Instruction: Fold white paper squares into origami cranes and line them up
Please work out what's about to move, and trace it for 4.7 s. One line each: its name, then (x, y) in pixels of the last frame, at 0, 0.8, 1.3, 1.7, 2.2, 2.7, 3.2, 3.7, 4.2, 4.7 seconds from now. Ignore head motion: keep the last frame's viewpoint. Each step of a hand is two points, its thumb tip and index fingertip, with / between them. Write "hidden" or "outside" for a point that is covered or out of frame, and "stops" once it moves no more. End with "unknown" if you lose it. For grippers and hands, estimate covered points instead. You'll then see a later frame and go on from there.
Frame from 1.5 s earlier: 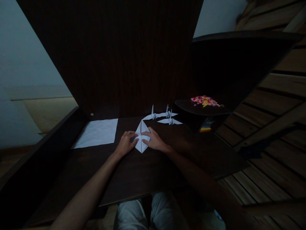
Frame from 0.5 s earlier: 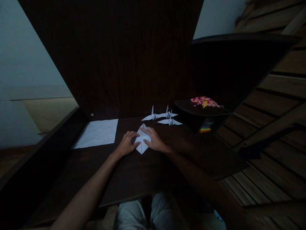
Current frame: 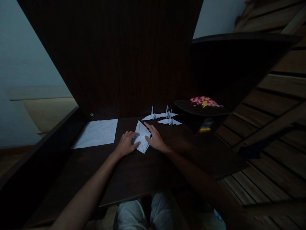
partly folded white origami paper: (142, 137) (141, 137) (141, 138) (140, 138) (141, 138) (142, 139) (144, 140) stops
left hand: (140, 142)/(140, 136) (140, 143)/(141, 137) (140, 143)/(140, 135) (140, 141)/(139, 134) (142, 145)/(140, 130) (142, 146)/(144, 136) (142, 148)/(146, 137) (144, 150)/(149, 140) (145, 151)/(149, 143) (144, 147)/(144, 140)
right hand: (146, 137)/(144, 122) (147, 134)/(145, 132) (145, 137)/(141, 136) (143, 139)/(140, 137) (145, 136)/(143, 131) (144, 136)/(145, 128) (145, 133)/(145, 133) (148, 128)/(147, 130) (152, 125)/(152, 127) (146, 134)/(147, 129)

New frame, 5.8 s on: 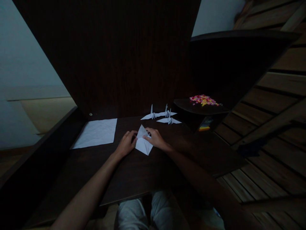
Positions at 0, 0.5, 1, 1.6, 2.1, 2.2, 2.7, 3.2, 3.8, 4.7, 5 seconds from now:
left hand: (136, 139)/(139, 135) (135, 138)/(137, 134) (134, 142)/(138, 140) (143, 151)/(144, 137) (140, 152)/(142, 136) (139, 151)/(142, 136) (140, 151)/(144, 139) (140, 151)/(144, 141) (137, 147)/(144, 146) (137, 147)/(143, 144) (138, 146)/(140, 134)
right hand: (143, 137)/(142, 133) (145, 136)/(142, 130) (147, 140)/(143, 139) (144, 150)/(141, 140) (143, 154)/(140, 138) (143, 154)/(140, 138) (142, 155)/(138, 137) (141, 156)/(138, 137) (142, 155)/(138, 139) (146, 144)/(141, 139) (146, 141)/(142, 135)

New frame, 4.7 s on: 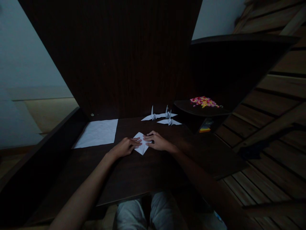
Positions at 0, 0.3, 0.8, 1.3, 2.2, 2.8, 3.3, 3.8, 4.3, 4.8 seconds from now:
partly folded white origami paper: (141, 143) (141, 143) (141, 142) (141, 142) (142, 140) (143, 140) (139, 138) (137, 135) (140, 136) (141, 140)
left hand: (137, 147)/(143, 145) (138, 146)/(141, 135) (136, 137)/(138, 129) (136, 138)/(136, 126) (141, 143)/(141, 134) (143, 146)/(142, 136) (138, 133)/(141, 135) (135, 133)/(134, 129) (137, 139)/(136, 129) (136, 151)/(140, 139)
right hand: (146, 145)/(141, 139) (146, 142)/(142, 136) (146, 135)/(142, 132) (144, 138)/(141, 128) (145, 136)/(143, 134) (146, 135)/(146, 130) (146, 131)/(140, 132) (143, 137)/(140, 132) (145, 135)/(145, 131) (145, 138)/(142, 138)

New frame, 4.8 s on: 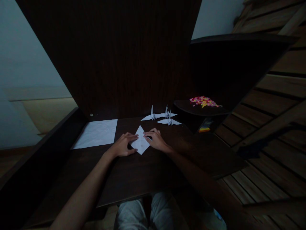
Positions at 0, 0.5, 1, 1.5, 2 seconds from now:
right hand: (145, 138)/(142, 138) (148, 147)/(141, 138) (148, 149)/(141, 138) (146, 146)/(141, 139) (145, 140)/(141, 138)

